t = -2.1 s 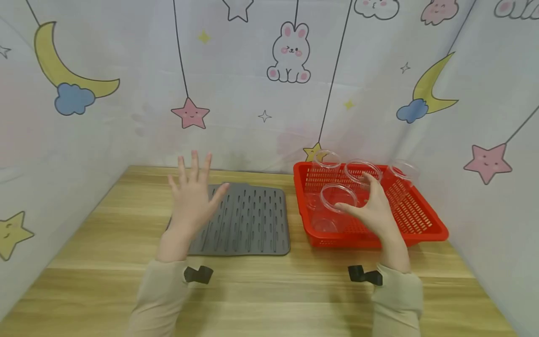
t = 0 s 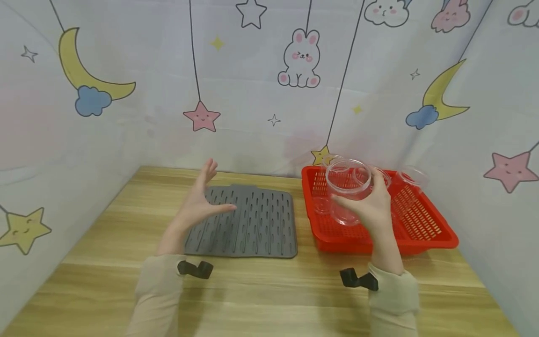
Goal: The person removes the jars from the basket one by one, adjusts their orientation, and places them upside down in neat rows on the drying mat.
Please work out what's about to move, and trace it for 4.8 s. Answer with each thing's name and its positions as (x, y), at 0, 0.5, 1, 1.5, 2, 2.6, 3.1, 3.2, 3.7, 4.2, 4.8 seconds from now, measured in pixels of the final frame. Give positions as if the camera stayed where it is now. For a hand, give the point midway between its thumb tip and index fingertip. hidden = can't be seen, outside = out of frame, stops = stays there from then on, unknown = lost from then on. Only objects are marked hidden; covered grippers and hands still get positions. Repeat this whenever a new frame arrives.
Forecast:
wide clear plastic jar: (347, 193) (313, 173) (278, 180) (268, 188) (264, 190) (259, 191) (247, 188) (245, 187) (242, 183) stops
left hand: (221, 181) (226, 183) (229, 184) (234, 186) (236, 187) (233, 189) (218, 184) (216, 182) stops
right hand: (342, 179) (302, 167) (254, 177) (241, 189) (239, 193) (231, 197) (242, 182) (251, 175) (280, 169) (270, 179) (264, 177)

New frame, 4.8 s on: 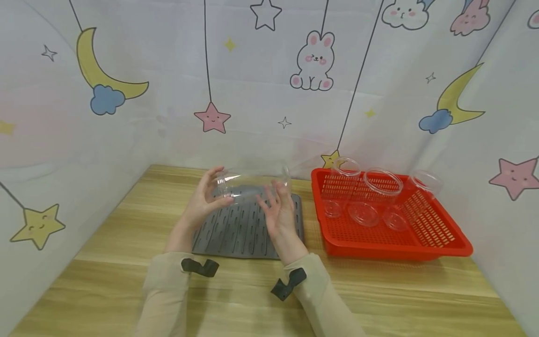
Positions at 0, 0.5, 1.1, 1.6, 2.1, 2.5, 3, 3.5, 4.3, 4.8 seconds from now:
wide clear plastic jar: (253, 182) (244, 175) (235, 167) (226, 171) (221, 180) (218, 183) stops
left hand: (224, 182) (213, 181) (200, 185) (190, 194) (189, 201) stops
right hand: (275, 180) (266, 170) (248, 157) (231, 159) (223, 167) (218, 168) (216, 168) (226, 158) (323, 142) (411, 150)

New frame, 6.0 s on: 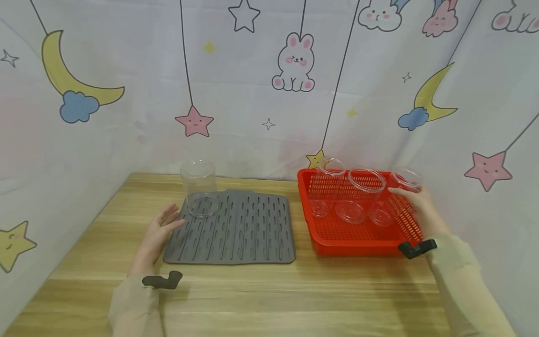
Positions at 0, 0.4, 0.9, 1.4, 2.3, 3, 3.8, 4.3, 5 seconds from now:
slim clear plastic jar: (395, 197) (394, 197) (400, 193) (407, 170) (319, 168) (291, 189) (284, 196) (279, 194) (265, 182)
left hand: (176, 210) (175, 210) (173, 210) (178, 193) (230, 187) (251, 193) (251, 197) (245, 195) (230, 190)
right hand: (393, 185) (393, 185) (399, 176) (400, 156) (304, 163) (264, 192) (256, 199) (254, 199) (298, 168)

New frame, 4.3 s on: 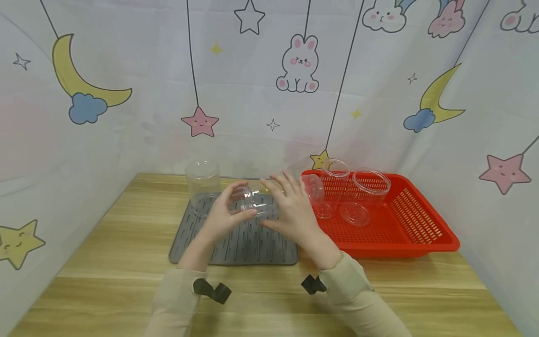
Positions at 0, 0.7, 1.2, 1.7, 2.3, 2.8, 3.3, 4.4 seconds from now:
slim clear plastic jar: (283, 195) (270, 184) (270, 182) (271, 185) (270, 184) (265, 176) (255, 173) (241, 185)
left hand: (249, 196) (234, 190) (233, 189) (235, 190) (232, 191) (201, 182) (177, 192) (173, 209)
right hand: (257, 200) (302, 169) (306, 174) (296, 176) (294, 173) (286, 161) (261, 159) (242, 167)

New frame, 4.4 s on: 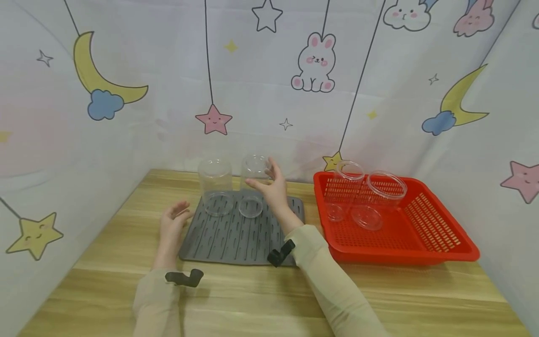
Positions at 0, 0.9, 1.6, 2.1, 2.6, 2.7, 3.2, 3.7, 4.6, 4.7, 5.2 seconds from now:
right hand: (254, 167) (252, 166) (267, 160) (313, 152) (368, 158) (375, 161) (388, 174) (382, 192) stops

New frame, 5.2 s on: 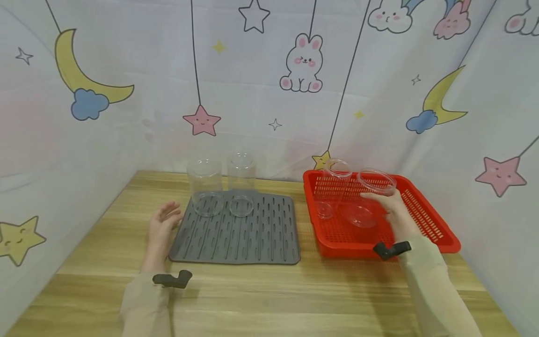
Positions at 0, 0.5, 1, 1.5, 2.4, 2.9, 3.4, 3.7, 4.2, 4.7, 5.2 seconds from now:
wide clear plastic jar: (368, 198) (379, 189) (382, 164) (335, 158) (295, 191) (288, 196) (286, 198) (285, 198) (280, 192) (278, 186) (280, 186)
left hand: (175, 206) (172, 190) (187, 177) (230, 184) (252, 192) (253, 194) (254, 197) (253, 197) (249, 194) stops
right hand: (369, 189) (379, 176) (377, 154) (326, 156) (270, 192) (261, 204) (260, 208) (256, 211) (295, 184) (313, 179) (299, 185)

